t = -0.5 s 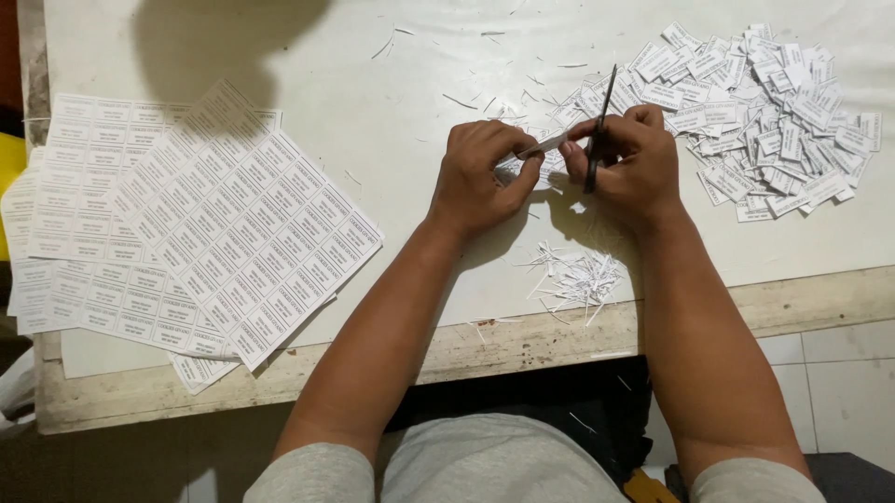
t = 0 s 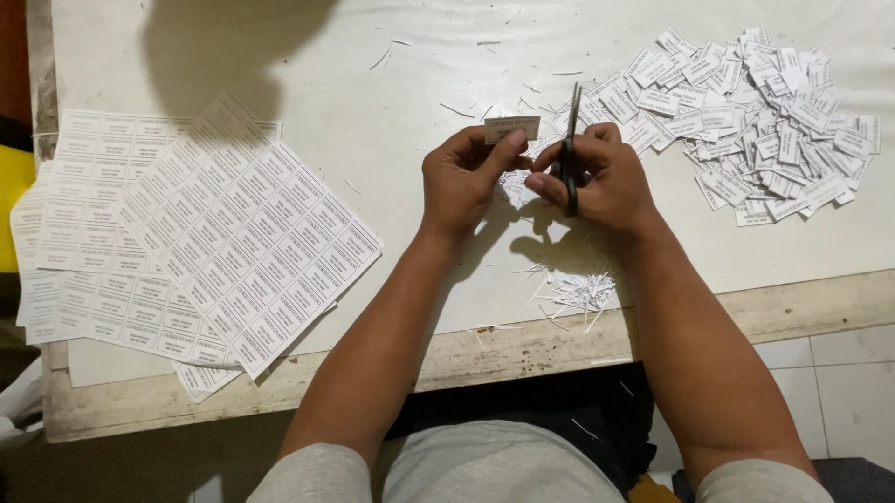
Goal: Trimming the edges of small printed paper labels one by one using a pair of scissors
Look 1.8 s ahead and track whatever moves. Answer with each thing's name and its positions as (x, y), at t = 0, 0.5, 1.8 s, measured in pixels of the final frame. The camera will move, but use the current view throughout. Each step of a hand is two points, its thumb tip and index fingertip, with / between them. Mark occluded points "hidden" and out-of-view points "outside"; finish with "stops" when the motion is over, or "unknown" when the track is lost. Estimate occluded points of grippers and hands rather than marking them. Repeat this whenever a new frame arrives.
black-handled scissors: (571, 151) (546, 179) (545, 184)
right hand: (533, 182)/(543, 168) (515, 223)/(533, 201) (513, 234)/(529, 207)

